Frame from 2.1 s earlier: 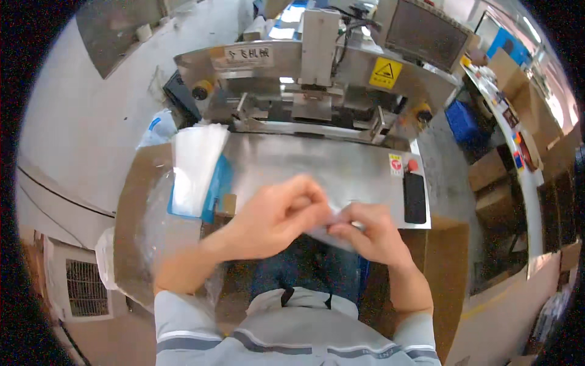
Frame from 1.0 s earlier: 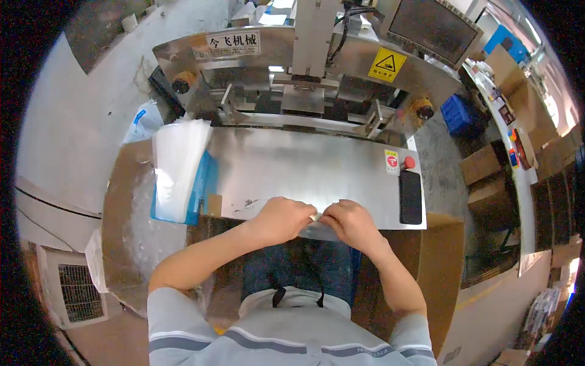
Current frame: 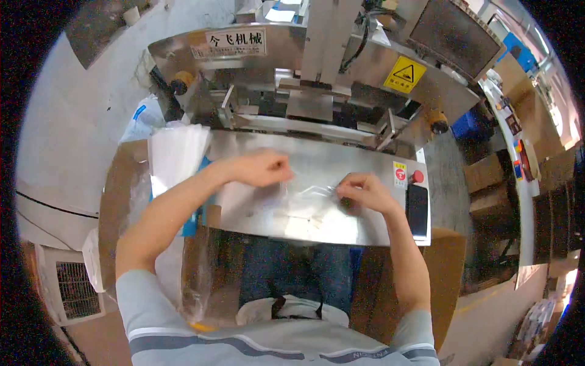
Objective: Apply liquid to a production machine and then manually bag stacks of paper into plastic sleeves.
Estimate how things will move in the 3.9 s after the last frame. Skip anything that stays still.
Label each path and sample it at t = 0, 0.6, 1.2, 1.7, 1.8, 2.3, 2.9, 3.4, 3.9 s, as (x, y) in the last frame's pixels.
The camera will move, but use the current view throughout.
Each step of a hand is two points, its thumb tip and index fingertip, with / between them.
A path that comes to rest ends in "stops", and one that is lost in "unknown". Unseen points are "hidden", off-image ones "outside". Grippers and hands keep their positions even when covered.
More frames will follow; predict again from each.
clear plastic sleeve: (311, 203) (299, 133) (294, 148) (301, 150) (302, 148) (305, 151) (308, 148) (330, 200) (421, 263)
white paper napkin stack: hidden hidden hidden hidden hidden (304, 148) (308, 146) (330, 200) (421, 263)
left hand: (292, 177)/(282, 174) (299, 111)/(294, 99) (321, 205)/(304, 179) (310, 205)/(290, 181) (306, 203)/(282, 178) (301, 201)/(276, 178) (291, 140)/(278, 143) (326, 196)/(312, 172) (329, 149)/(319, 145)
right hand: (341, 190)/(343, 192) (313, 129)/(319, 115) (316, 134)/(320, 112) (317, 115)/(323, 104) (317, 114)/(323, 108) (343, 141)/(346, 128) (328, 152)/(333, 143) (341, 201)/(357, 163) (426, 274)/(440, 253)

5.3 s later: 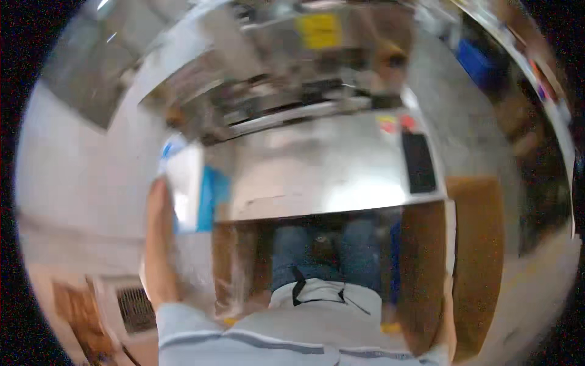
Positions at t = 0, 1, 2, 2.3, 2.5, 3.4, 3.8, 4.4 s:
clear plastic sleeve: hidden (297, 246) (289, 211) (306, 183) (299, 150) (291, 138) (294, 139) (297, 140)
left hand: (181, 178)/(186, 172) (296, 244)/(296, 244) (267, 209)/(266, 206) (281, 177)/(280, 178) (282, 134)/(281, 136) (318, 182)/(298, 164) (317, 186)/(301, 170) (313, 184)/(299, 170)
right hand: (458, 274)/(456, 271) (314, 233)/(312, 230) (323, 223)/(324, 220) (330, 166)/(334, 166) (322, 130)/(329, 130) (303, 120)/(304, 103) (304, 116)/(306, 103) (300, 112)/(304, 99)

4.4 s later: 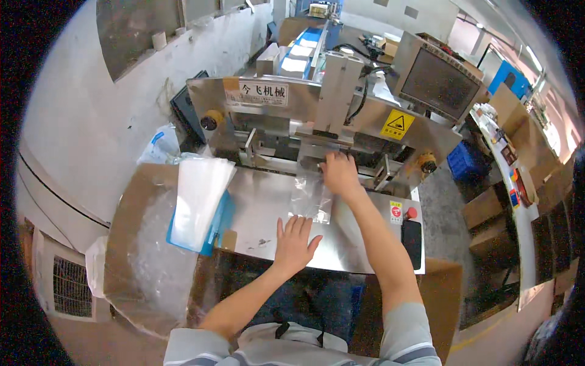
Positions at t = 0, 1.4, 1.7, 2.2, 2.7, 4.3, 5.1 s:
clear plastic sleeve: (312, 190) (320, 189) (318, 186) (337, 249) (441, 322) hidden hidden
white paper napkin stack: hidden (320, 187) (318, 184) (337, 249) (441, 322) hidden hidden
clear plastic sleeve: hidden hidden hidden hidden hidden (185, 177) (321, 271)
left hand: (322, 237)/(312, 220) (292, 195)/(282, 189) (309, 180)/(299, 180) (330, 221)/(327, 207) (322, 178)/(315, 178) (180, 178)/(178, 179) (310, 263)/(312, 259)
right hand: (328, 167)/(334, 158) (342, 198)/(342, 195) (331, 195)/(336, 190) (347, 261)/(356, 224) (439, 325)/(456, 316) (428, 305)/(434, 298) (333, 256)/(335, 246)

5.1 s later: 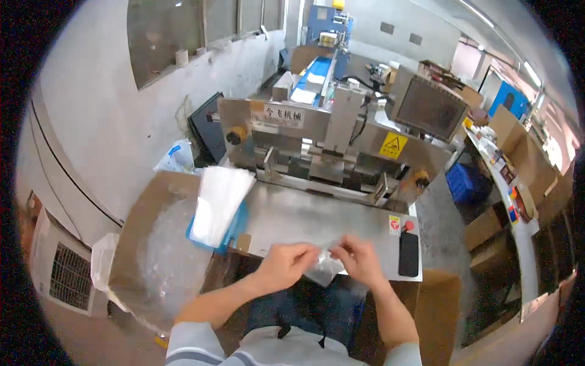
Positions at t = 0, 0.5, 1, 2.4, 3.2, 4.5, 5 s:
clear plastic sleeve: (324, 264) (321, 266) (318, 268) (313, 197) (317, 200) (322, 200) (356, 249)
white paper napkin stack: hidden hidden hidden hidden hidden (323, 198) (356, 249)
left hand: (314, 255)/(316, 254) (322, 270)/(327, 258) (300, 269)/(297, 269) (323, 242)/(310, 224) (319, 243)/(307, 223) (317, 190)/(309, 190) (323, 199)/(323, 201)
right hand: (334, 252)/(336, 244) (328, 273)/(329, 269) (344, 277)/(345, 275) (327, 193)/(334, 175) (330, 175)/(335, 166) (338, 205)/(349, 203) (368, 256)/(379, 237)

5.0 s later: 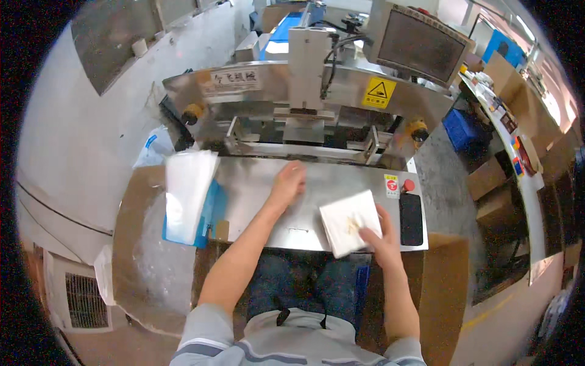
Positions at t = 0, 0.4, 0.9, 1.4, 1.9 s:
clear plastic sleeve: (350, 223) (449, 275) (417, 270) (400, 265) hidden
white paper napkin stack: (350, 223) (449, 275) (417, 270) (400, 265) hidden
left hand: (304, 168)/(306, 168) (331, 165)/(321, 168) (315, 156)/(309, 154) (98, 181)/(97, 173) (194, 167)/(183, 166)
right hand: (364, 232)/(376, 206) (457, 287)/(474, 272) (421, 272)/(425, 271) (398, 263)/(401, 265) (432, 275)/(432, 273)

